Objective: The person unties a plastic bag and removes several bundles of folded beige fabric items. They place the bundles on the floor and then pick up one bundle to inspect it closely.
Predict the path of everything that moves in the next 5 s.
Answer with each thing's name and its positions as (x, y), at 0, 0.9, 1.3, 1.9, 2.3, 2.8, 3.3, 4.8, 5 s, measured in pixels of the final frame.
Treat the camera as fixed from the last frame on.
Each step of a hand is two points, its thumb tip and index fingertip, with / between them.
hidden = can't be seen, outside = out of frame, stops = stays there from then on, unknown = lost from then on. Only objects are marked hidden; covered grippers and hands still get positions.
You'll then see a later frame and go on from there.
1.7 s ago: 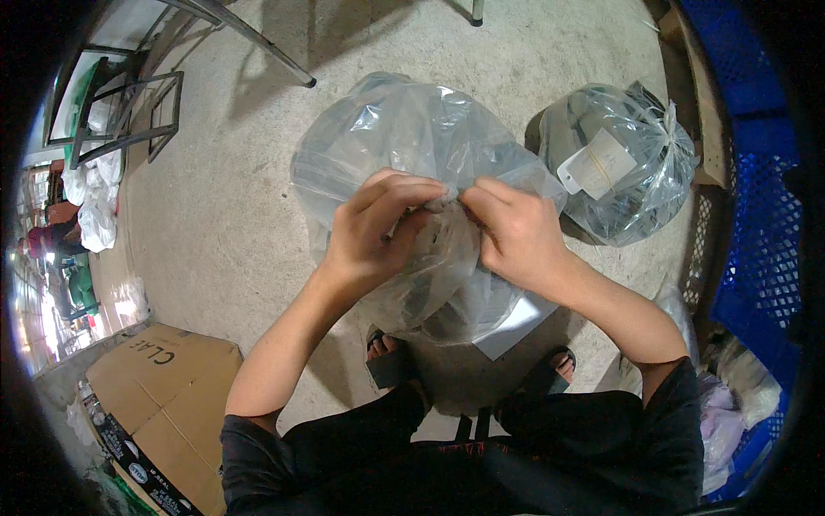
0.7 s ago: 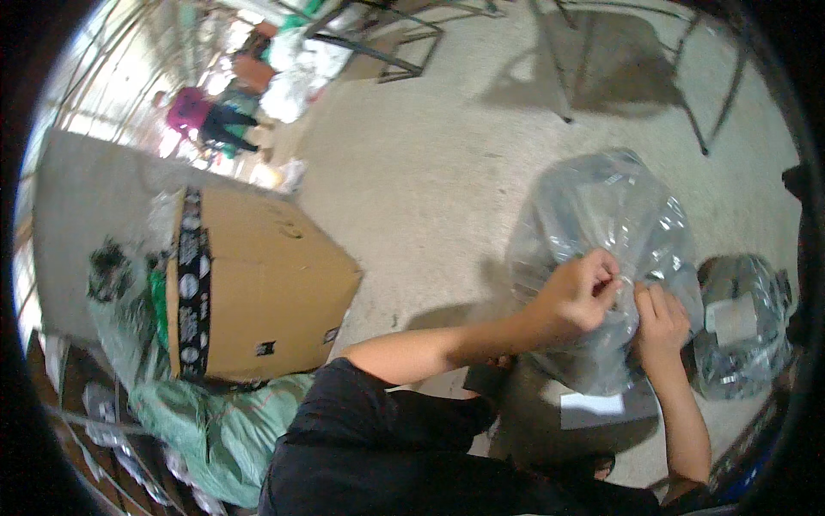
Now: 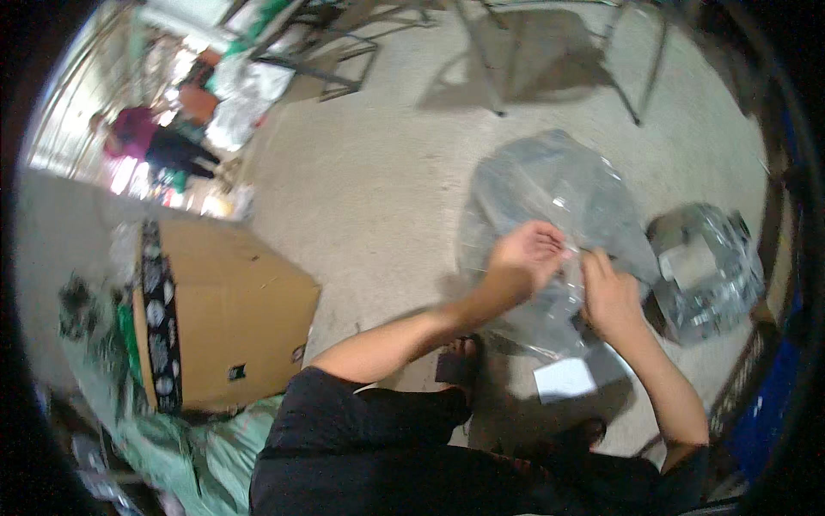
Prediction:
large clear plastic bag: (554, 239) (567, 236) (568, 240) (568, 242) (567, 242) (571, 245) stops
left hand: (566, 258)/(558, 238) (549, 254)/(543, 242) (553, 262)/(548, 244) (546, 279)/(548, 254) (545, 255)/(547, 242) (567, 244)/(578, 260) (576, 245)/(586, 245) (585, 233)/(587, 245) (589, 237)/(590, 247)
right hand: (583, 280)/(586, 263) (572, 275)/(571, 257) (565, 281)/(571, 262) (564, 282)/(568, 257) (566, 278)/(571, 253) (586, 283)/(586, 268) (581, 268)/(588, 278) (600, 274)/(595, 251) (596, 271)/(599, 255)

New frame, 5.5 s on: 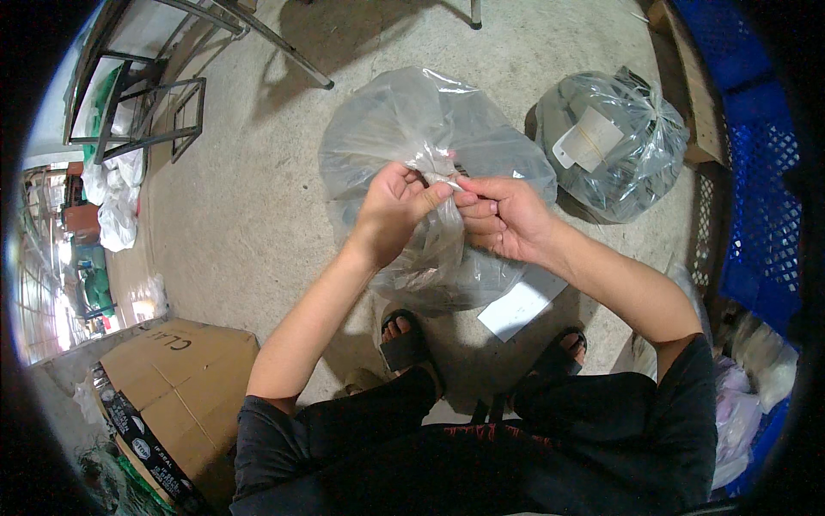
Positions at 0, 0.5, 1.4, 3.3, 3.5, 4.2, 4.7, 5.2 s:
large clear plastic bag: (434, 183) (425, 183) (426, 179) (424, 173) (429, 173) (427, 172) (420, 170) (429, 171)
left hand: (448, 187)/(444, 161) (446, 181)/(441, 181) (436, 202)/(430, 190) (373, 172)/(363, 164) (380, 166)/(375, 163) (364, 173)/(360, 169) (351, 184)/(341, 188) (356, 174)/(345, 177)
right hand: (463, 175)/(474, 202) (464, 195)/(459, 170) (456, 203)/(469, 194) (409, 189)/(408, 179) (411, 192)/(411, 179) (388, 197)/(394, 188) (363, 189)/(370, 172) (395, 195)/(398, 183)

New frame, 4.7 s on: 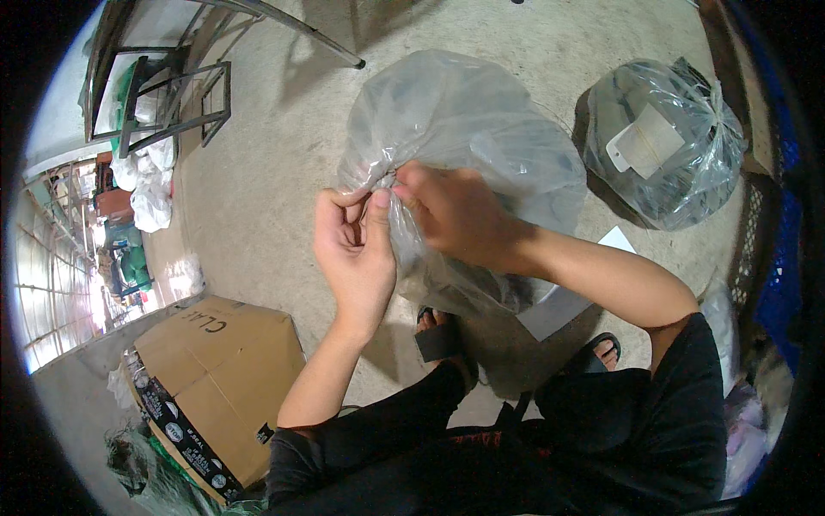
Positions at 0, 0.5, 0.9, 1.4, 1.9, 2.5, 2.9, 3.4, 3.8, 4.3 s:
large clear plastic bag: (459, 175) (469, 177) (466, 177) (461, 178) (463, 182) (463, 188) (467, 195) (470, 199) stops
left hand: (380, 194)/(370, 198) (386, 183)/(373, 185) (384, 195)/(365, 190) (374, 192)/(360, 188) (404, 231)/(388, 213) (401, 227)/(390, 208) (399, 231)/(386, 220) (419, 247)/(399, 237) (409, 255)/(396, 247) (403, 259)/(388, 255)
right hand: (395, 195)/(402, 177) (431, 202)/(435, 188) (411, 204)/(425, 195) (401, 205)/(412, 196) (433, 219)/(426, 202) (424, 222)/(410, 213) (432, 216)/(431, 202) (437, 223)/(426, 213) (438, 227)/(419, 218) (437, 229)/(428, 221)

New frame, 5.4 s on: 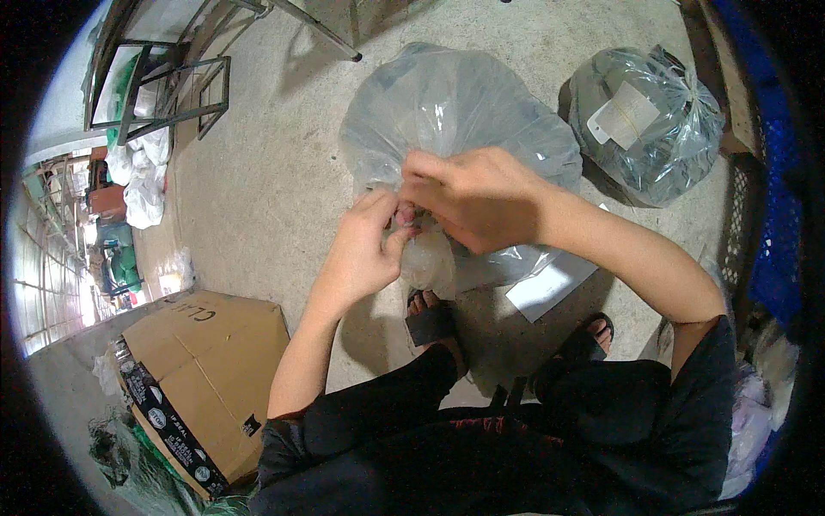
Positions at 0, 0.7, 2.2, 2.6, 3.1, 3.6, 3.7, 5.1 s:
large clear plastic bag: (459, 164) (457, 160) (476, 169) (458, 171) (439, 163) (444, 172) (444, 173) (455, 182)
beige fabric bundle with white tie: hidden hidden hidden hidden (432, 158) (419, 192) (412, 187) (493, 251)
left hand: (408, 228)/(404, 213) (408, 223)/(411, 214) (347, 180)/(261, 64) (464, 228)/(464, 141) (377, 268)/(387, 210) (324, 176)/(314, 112) (330, 185)/(338, 138) (465, 250)/(448, 104)
right hand: (442, 216)/(425, 199) (431, 220)/(417, 199) (522, 198)/(505, 155) (499, 183)/(513, 173) (556, 32)/outside (389, 152)/(401, 117) (397, 157)/(404, 127) (558, 224)/(493, 162)

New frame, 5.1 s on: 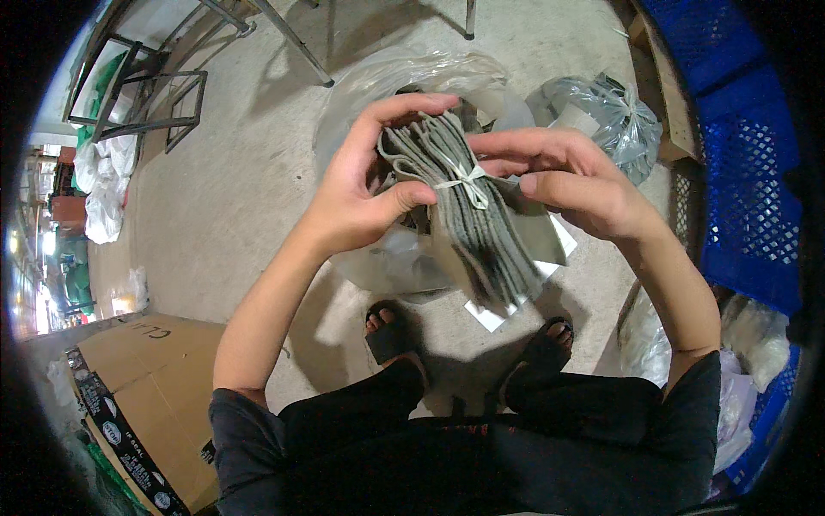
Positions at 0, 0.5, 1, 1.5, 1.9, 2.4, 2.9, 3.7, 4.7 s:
large clear plastic bag: (423, 168) (423, 168) (423, 168) (433, 167) (415, 186) (434, 171) (433, 178) (439, 190) (420, 194)
beige fabric bundle with white tie: (470, 206) (486, 187) (602, 136) (610, 136) stops
beige fabric bundle with rubber band: hidden hidden (432, 178) (420, 178) (353, 200) (392, 199) (425, 204) (413, 205) (384, 331)
folded beige fabric bundle: hidden hidden (454, 124) (454, 124) (423, 142) (485, 123) (496, 205) (476, 366) (475, 372)
left hand: (447, 207)/(434, 99) (448, 151)/(442, 96) (415, 199)/(399, 165) (390, 192)/(373, 165) (308, 215)/(310, 189) (355, 205)/(343, 147) (383, 193)/(407, 156) (358, 209)/(372, 165) (402, 389)/(442, 367)
right hand: (520, 187)/(464, 149) (484, 225)/(473, 142) (635, 143)/(637, 122) (463, 158)/(449, 147) (437, 162)/(432, 145) (495, 114)/(486, 107) (490, 213)/(477, 171) (492, 378)/(478, 357) (492, 210)/(457, 182)

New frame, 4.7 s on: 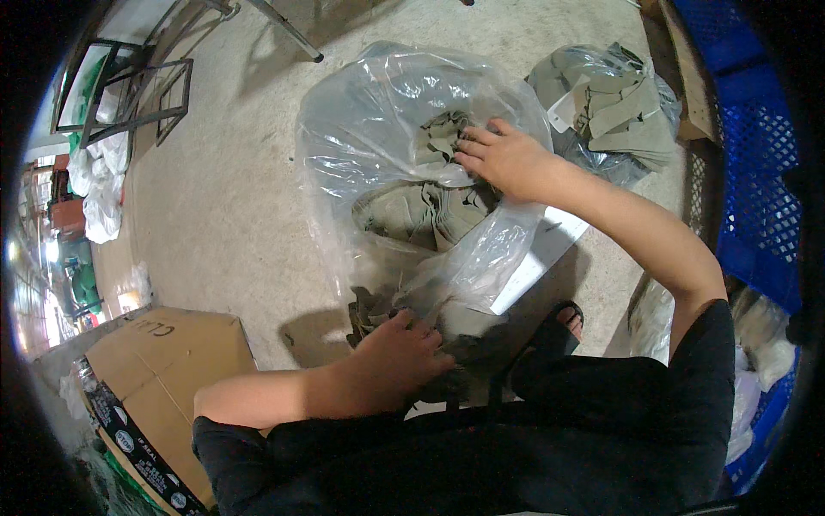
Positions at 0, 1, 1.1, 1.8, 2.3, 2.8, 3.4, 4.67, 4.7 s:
large clear plastic bag: (419, 174) (424, 140) (431, 148) (437, 158) (424, 156) (424, 158) (422, 143) stops
beige fabric bundle with rubber band: (384, 325) (422, 339) stops
beige fabric bundle with white tie: (406, 215) (434, 207) (443, 241) (504, 316) stops
thick beige fabric bundle: hidden hidden hidden (463, 220) (426, 222) (427, 230) (474, 282) (484, 306) (484, 306)
small beige fabric bundle: hidden hidden hidden hidden hidden hidden (444, 164) (490, 217) (495, 213)
left hand: (406, 384)/(446, 360) (417, 243)/(402, 153) (421, 259)/(418, 176) (416, 188)/(421, 159) (413, 304)/(420, 292) (408, 320)/(415, 312) (394, 275)/(423, 241) (416, 249)/(434, 218) (424, 260)/(442, 228)
right hand: (499, 189)/(459, 159) (469, 174)/(483, 112) (477, 134)/(490, 103) (493, 199)/(486, 163) (440, 246)/(435, 192) (455, 237)/(445, 186) (502, 307)/(494, 263) (512, 243)/(495, 206) (516, 239)/(501, 201)

